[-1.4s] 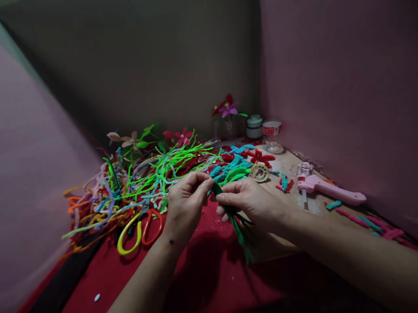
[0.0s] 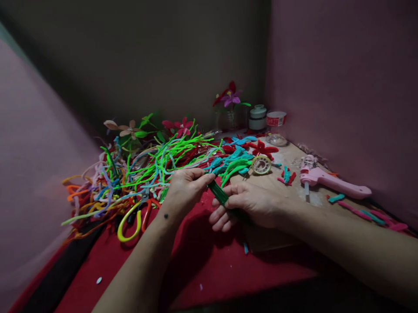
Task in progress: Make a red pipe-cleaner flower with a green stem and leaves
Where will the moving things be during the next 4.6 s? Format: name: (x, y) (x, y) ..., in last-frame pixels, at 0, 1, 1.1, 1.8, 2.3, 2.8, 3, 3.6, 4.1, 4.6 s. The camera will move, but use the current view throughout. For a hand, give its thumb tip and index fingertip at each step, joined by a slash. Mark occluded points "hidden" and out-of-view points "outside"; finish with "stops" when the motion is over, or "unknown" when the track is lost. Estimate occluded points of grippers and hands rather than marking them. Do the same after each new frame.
dark green pipe-cleaner leaf: (224, 200) (223, 201) (223, 201) (227, 191) (222, 192) (224, 201) (223, 202) (232, 173) (238, 168) (237, 169)
left hand: (215, 175)/(206, 192) (213, 173)/(204, 190) (214, 172)/(208, 186) (213, 177)/(211, 184) (209, 169)/(210, 168) (213, 173)/(209, 180) (214, 174)/(210, 181) (220, 178)/(219, 181) (233, 187)/(227, 191) (236, 188)/(228, 193)
right hand: (225, 212)/(216, 206) (224, 211)/(225, 209) (224, 211)/(222, 211) (227, 201)/(226, 201) (225, 206)/(226, 204) (222, 209)/(222, 212) (223, 213)/(221, 213) (226, 180)/(226, 179) (229, 174)/(233, 172) (228, 176)/(231, 180)

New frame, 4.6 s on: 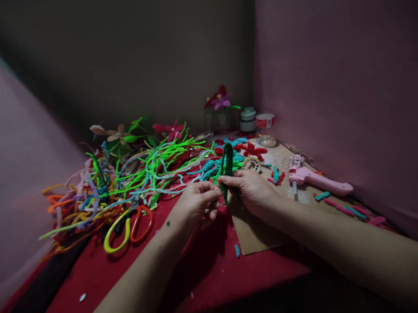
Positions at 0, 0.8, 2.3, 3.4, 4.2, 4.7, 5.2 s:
dark green pipe-cleaner leaf: (227, 171) (213, 199) (212, 196) (209, 201) (212, 186) (211, 193) (210, 189)
left hand: (226, 191)/(219, 196) (203, 173)/(204, 177) (200, 172)/(201, 176) (200, 178)/(189, 186) (213, 181)/(215, 185) (217, 185)/(215, 192) (207, 175)/(202, 186)
right hand: (218, 179)/(222, 183) (212, 209)/(217, 209) (209, 200)/(212, 212) (208, 208)/(214, 219) (212, 197)/(217, 206) (208, 196)/(212, 214) (211, 197)/(214, 211)

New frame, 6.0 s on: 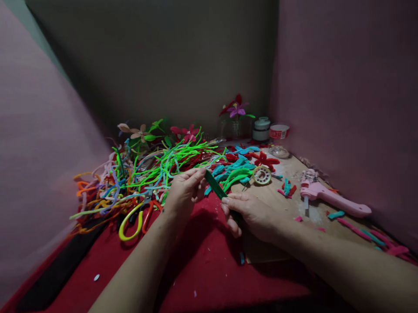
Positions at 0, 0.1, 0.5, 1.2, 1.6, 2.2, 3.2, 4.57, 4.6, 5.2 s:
dark green pipe-cleaner leaf: (221, 194) (221, 190) (217, 185) (223, 194) (225, 200) (231, 203) (224, 197) (236, 202) (236, 202) (224, 186)
left hand: (207, 171)/(210, 179) (216, 178)/(221, 181) (223, 181)/(222, 189) (217, 193)/(226, 189) (221, 199)/(227, 202) (218, 199)/(225, 207) (220, 197)/(220, 206) (227, 199)/(232, 204) (226, 199)/(232, 203) (225, 195)/(225, 203)
right hand: (222, 199)/(226, 214) (223, 198)/(226, 212) (224, 198)/(224, 213) (227, 200)/(231, 214) (230, 208)/(234, 218) (229, 192)/(233, 215) (231, 195)/(231, 202) (239, 204)/(241, 202) (238, 204)/(239, 202) (230, 201)/(234, 207)

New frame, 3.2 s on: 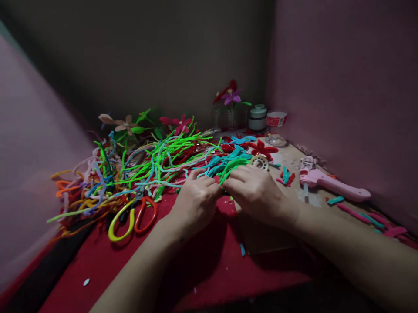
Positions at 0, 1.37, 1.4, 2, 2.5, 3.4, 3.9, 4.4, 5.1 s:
dark green pipe-cleaner leaf: (221, 189) (234, 194) (234, 193) (221, 177) (211, 164) (215, 174) (214, 175) (220, 177) (217, 189)
left hand: (217, 189)/(218, 199) (225, 191)/(231, 196) (224, 191)/(230, 195) (222, 187)/(223, 195) (205, 167)/(201, 163) (225, 186)/(220, 195) (226, 184)/(220, 190) (225, 184)/(224, 192) (209, 168)/(208, 171)
right hand: (229, 186)/(229, 194) (238, 196)/(240, 193) (237, 195)/(238, 193) (227, 193)/(232, 199) (228, 179)/(231, 183) (228, 194)/(229, 188) (225, 195)/(227, 194) (224, 197)/(230, 199) (223, 202)/(235, 205)

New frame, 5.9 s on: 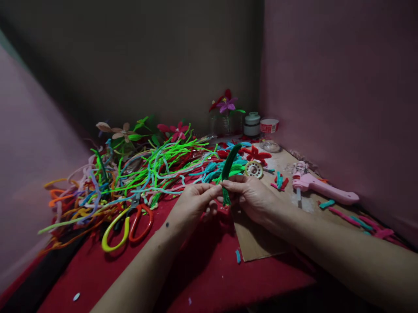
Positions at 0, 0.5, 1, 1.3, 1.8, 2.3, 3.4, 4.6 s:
dark green pipe-cleaner leaf: (227, 170) (226, 170) (231, 175) (213, 170) (212, 167) (217, 166) (234, 151) (235, 153)
red pipe-cleaner flower with round base: (255, 156) (255, 156) (255, 156) (255, 156) (255, 156) (253, 155) (250, 146) (250, 146)
left hand: (223, 188)/(222, 199) (229, 194)/(225, 205) (234, 198)/(228, 208) (221, 186)/(217, 197) (220, 185)/(219, 195) (225, 184)/(226, 193) (243, 173)/(240, 178) (238, 178)/(237, 187)
right hand: (221, 184)/(227, 187) (221, 186)/(227, 193) (222, 191)/(234, 191) (222, 189)/(224, 192) (250, 157)/(246, 159) (245, 165)/(251, 163) (245, 159)/(245, 155) (243, 159)/(244, 157)

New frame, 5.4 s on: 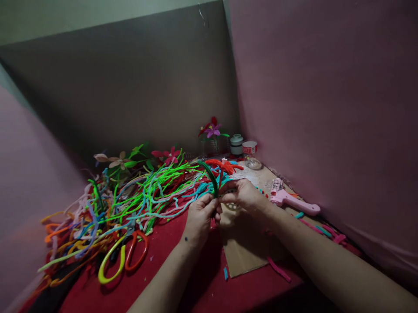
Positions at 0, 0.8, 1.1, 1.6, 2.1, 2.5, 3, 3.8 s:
dark green pipe-cleaner leaf: (214, 180) (177, 163) (191, 165) (201, 171) (204, 171) (207, 172) (210, 170) (211, 170)
red pipe-cleaner flower with round base: (223, 170) (187, 155) (204, 160) (213, 163) (216, 163) (218, 167) (218, 164) (219, 163)
left hand: (220, 199)/(219, 208) (194, 188)/(195, 193) (202, 190)/(203, 196) (208, 194)/(210, 201) (212, 195)/(212, 207) (213, 199)/(211, 212) (212, 199)/(215, 200) (210, 195)/(213, 200)
right hand: (219, 200)/(219, 196) (194, 191)/(192, 186) (199, 191)/(199, 189) (208, 191)/(210, 191) (211, 192)/(213, 195) (209, 195)/(214, 194) (212, 193)/(214, 193) (212, 193)/(215, 192)

